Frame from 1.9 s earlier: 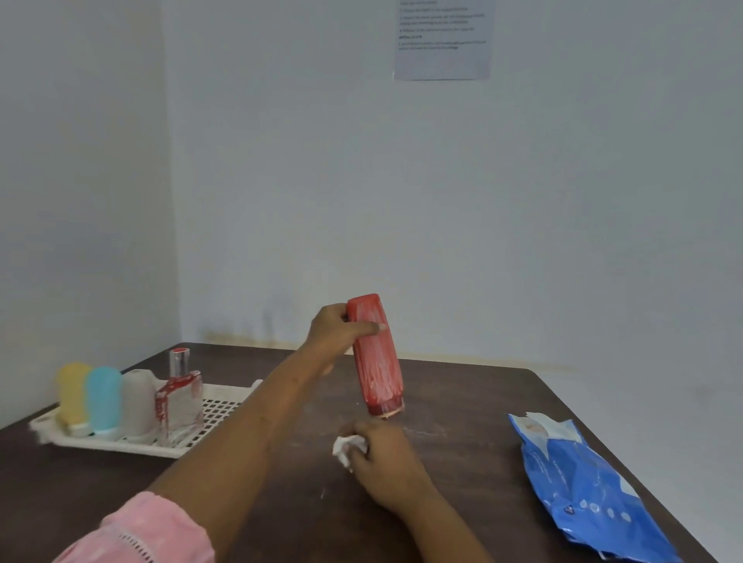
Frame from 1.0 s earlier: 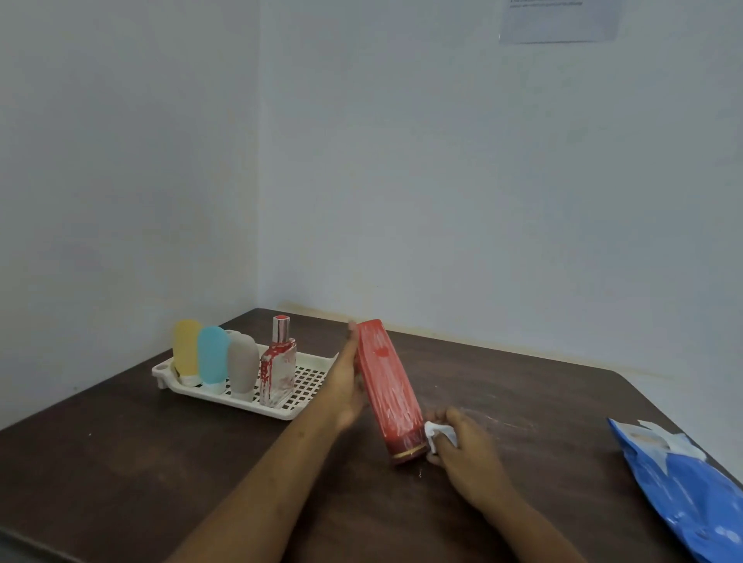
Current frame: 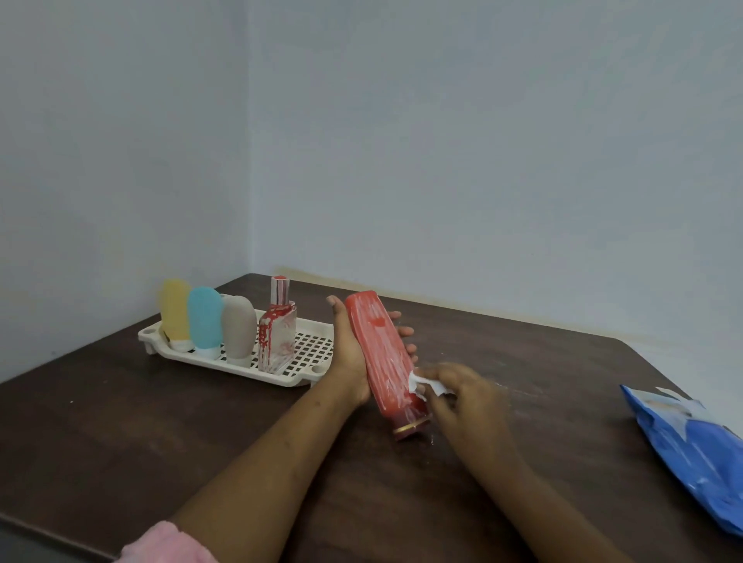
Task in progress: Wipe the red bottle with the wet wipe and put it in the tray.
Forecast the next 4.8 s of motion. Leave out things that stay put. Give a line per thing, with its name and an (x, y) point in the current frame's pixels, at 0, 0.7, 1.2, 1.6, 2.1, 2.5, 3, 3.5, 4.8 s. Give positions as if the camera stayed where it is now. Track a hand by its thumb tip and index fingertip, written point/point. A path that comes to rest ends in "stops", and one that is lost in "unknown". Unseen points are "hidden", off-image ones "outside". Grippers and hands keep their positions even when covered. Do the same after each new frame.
white wet wipe: (426, 385) (425, 397) (416, 408) (413, 409) (399, 416) (413, 418) (439, 407) (421, 407) (405, 395)
left hand: (332, 295)/(405, 320) (330, 296)/(394, 321) (336, 294)/(389, 322) (338, 294)/(388, 324) (339, 294)/(389, 325) (340, 295)/(388, 326) (340, 295)/(391, 324) (341, 296)/(388, 322) (338, 296)/(385, 321)
right hand: (424, 385)/(414, 367) (425, 394)/(412, 381) (412, 407)/(399, 397) (411, 413)/(394, 403) (398, 427)/(385, 429) (417, 421)/(398, 427) (439, 404)/(421, 404) (417, 403)/(403, 399) (411, 408)/(396, 394)

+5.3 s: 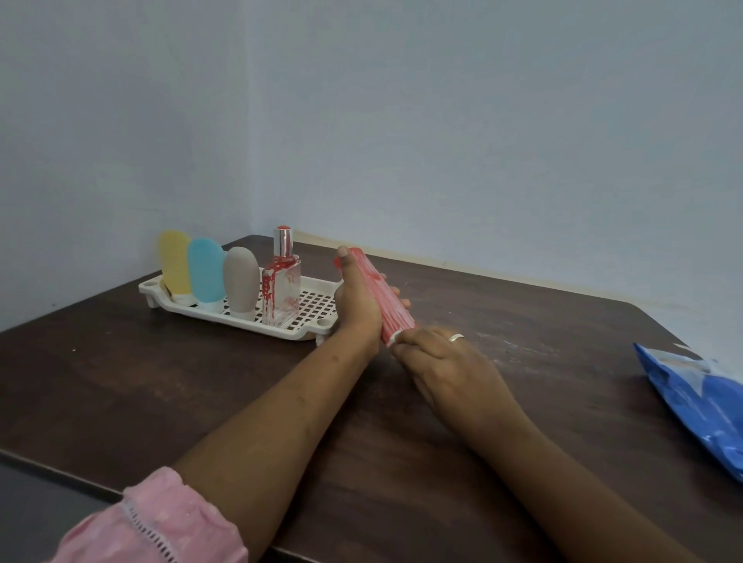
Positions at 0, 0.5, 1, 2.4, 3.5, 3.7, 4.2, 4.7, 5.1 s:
white wet wipe: (396, 338) (397, 344) (437, 351) (443, 335) (436, 324) (438, 329) (434, 326) (416, 330) (412, 332)
left hand: (342, 247)/(391, 280) (342, 248)/(392, 279) (346, 247)/(400, 277) (354, 242)/(411, 274) stops
right hand: (408, 361)/(390, 347) (410, 376)/(393, 358) (422, 350)/(414, 337) (436, 331)/(425, 319) (447, 319)/(429, 304) (450, 323)/(427, 312) (442, 320)/(426, 309) (427, 333)/(412, 326) (427, 342)/(410, 337)

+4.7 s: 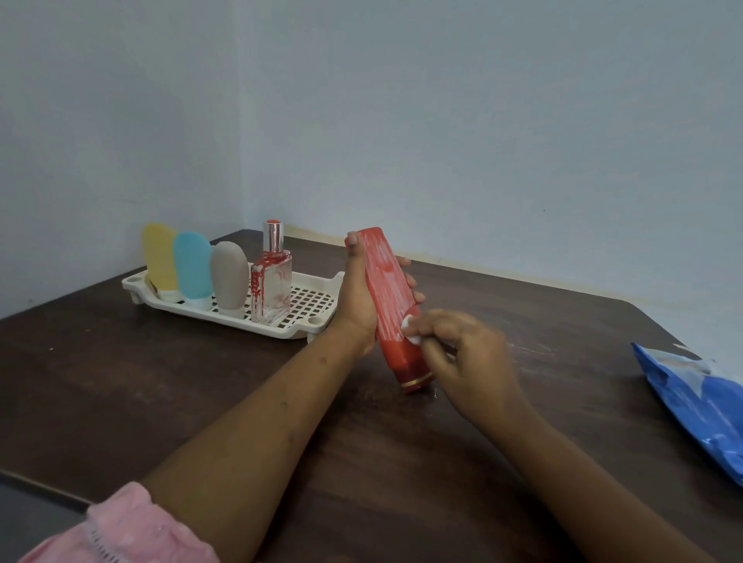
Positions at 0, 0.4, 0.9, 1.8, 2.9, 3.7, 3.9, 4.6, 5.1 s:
white wet wipe: (411, 330) (407, 332) (391, 329) (400, 326) (403, 318) (423, 319) (420, 317) (429, 313) (424, 310)
left hand: (350, 234)/(411, 270) (351, 235)/(411, 271) (350, 233)/(410, 271) (368, 229)/(415, 268) (357, 233)/(418, 268) (355, 234)/(422, 268) (356, 235)/(421, 269) (359, 235)/(431, 268) (362, 235)/(431, 270)
right hand: (422, 333)/(406, 326) (422, 342)/(404, 337) (407, 349)/(387, 340) (415, 360)/(399, 341) (422, 332)/(398, 325) (432, 321)/(417, 307) (425, 324)/(414, 304) (433, 313)/(428, 297) (424, 310)/(417, 289)

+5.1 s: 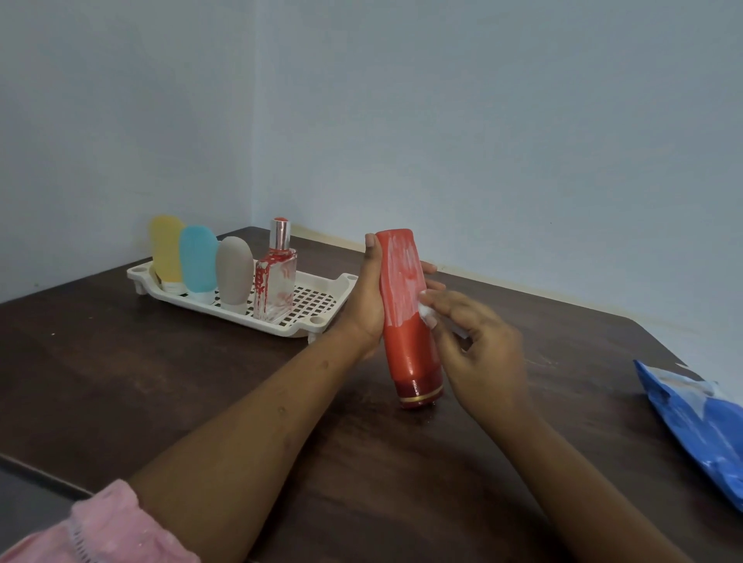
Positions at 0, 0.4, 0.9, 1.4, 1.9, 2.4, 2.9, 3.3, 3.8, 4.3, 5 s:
white wet wipe: (427, 315) (417, 314) (414, 314) (403, 312) (406, 303) (404, 294) (432, 302) (438, 301) (438, 301) (443, 283) (432, 278)
left hand: (369, 237)/(436, 275) (369, 236)/(436, 277) (370, 236)/(435, 276) (377, 235)/(432, 277) (394, 238)/(433, 269) (388, 236)/(434, 274) (388, 237)/(443, 273) (393, 235)/(445, 269) (405, 236)/(450, 264) (397, 234)/(442, 265) (379, 237)/(440, 267)
right hand: (427, 315)/(421, 293) (422, 323)/(412, 301) (421, 321)/(409, 299) (418, 328)/(399, 313) (418, 355)/(406, 312) (414, 333)/(398, 303) (438, 306)/(425, 289) (445, 304)/(434, 277) (444, 297)/(434, 275) (441, 279)/(428, 256) (440, 277)/(425, 257)

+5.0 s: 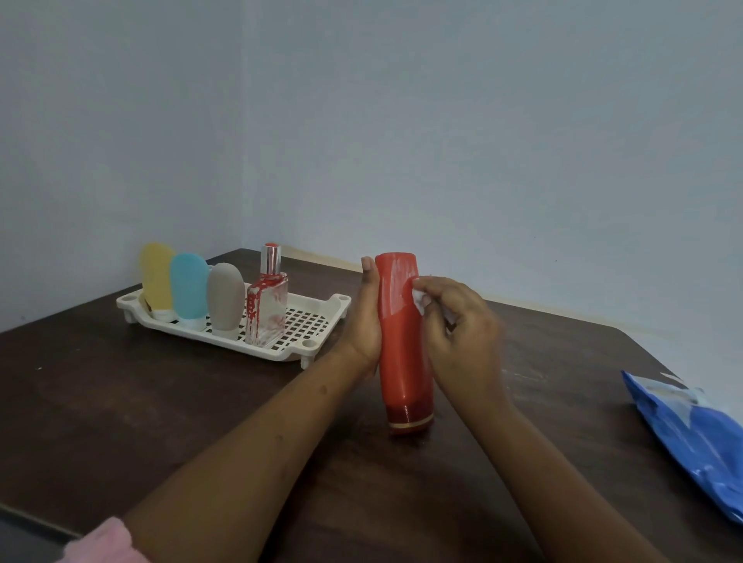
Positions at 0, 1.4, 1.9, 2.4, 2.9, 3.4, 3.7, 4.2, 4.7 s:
red bottle: (403, 342) (410, 344) (414, 345) (407, 345) (421, 349) (416, 349) (414, 349) (416, 349) (410, 346)
white wet wipe: (421, 300) (416, 320) (423, 283) (412, 323) (451, 268) (456, 283) (451, 293) (466, 283) (464, 296)
left hand: (369, 261)/(428, 288) (389, 263)/(439, 296) (393, 263)/(443, 284) (388, 259)/(439, 282) (426, 267)/(459, 295) (414, 267)/(453, 289) (408, 269)/(451, 287) (427, 302)/(452, 299) (412, 281)/(428, 288)
right hand: (429, 298)/(414, 279) (405, 319)/(412, 309) (423, 285)/(423, 269) (405, 324)/(410, 314) (462, 281)/(454, 254) (456, 287)/(452, 272) (447, 292)/(443, 279) (462, 281)/(466, 278) (456, 294)/(459, 290)

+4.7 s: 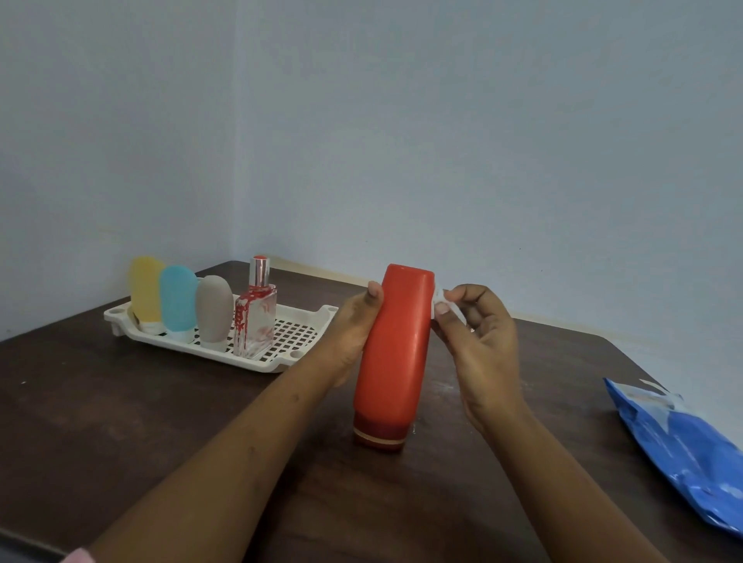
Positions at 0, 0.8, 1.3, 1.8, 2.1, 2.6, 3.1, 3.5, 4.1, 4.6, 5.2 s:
red bottle: (395, 355) (388, 354) (342, 347) (327, 352) (338, 350) (337, 347) (338, 348) (337, 348) (341, 348) (339, 346) (328, 313)
white wet wipe: (446, 305) (428, 297) (390, 318) (375, 378) (377, 406) (340, 424) (366, 415) (358, 411) (340, 440) (400, 404) (407, 360)
left hand: (394, 292)/(413, 298) (372, 258)/(398, 260) (301, 236)/(369, 246) (296, 249)/(359, 268) (295, 254)/(367, 271) (290, 256)/(360, 268) (289, 256)/(357, 268) (287, 257)/(355, 270) (292, 256)/(352, 275) (288, 257)/(347, 271) (245, 249)/(314, 244)
right hand: (438, 303)/(442, 300) (431, 298)/(434, 293) (395, 317)/(393, 314) (371, 372)/(361, 365) (367, 411)/(366, 398) (339, 433)/(329, 434) (354, 419)/(344, 415) (348, 419)/(336, 412) (340, 450)/(331, 452) (394, 400)/(382, 398) (405, 360)/(406, 355)

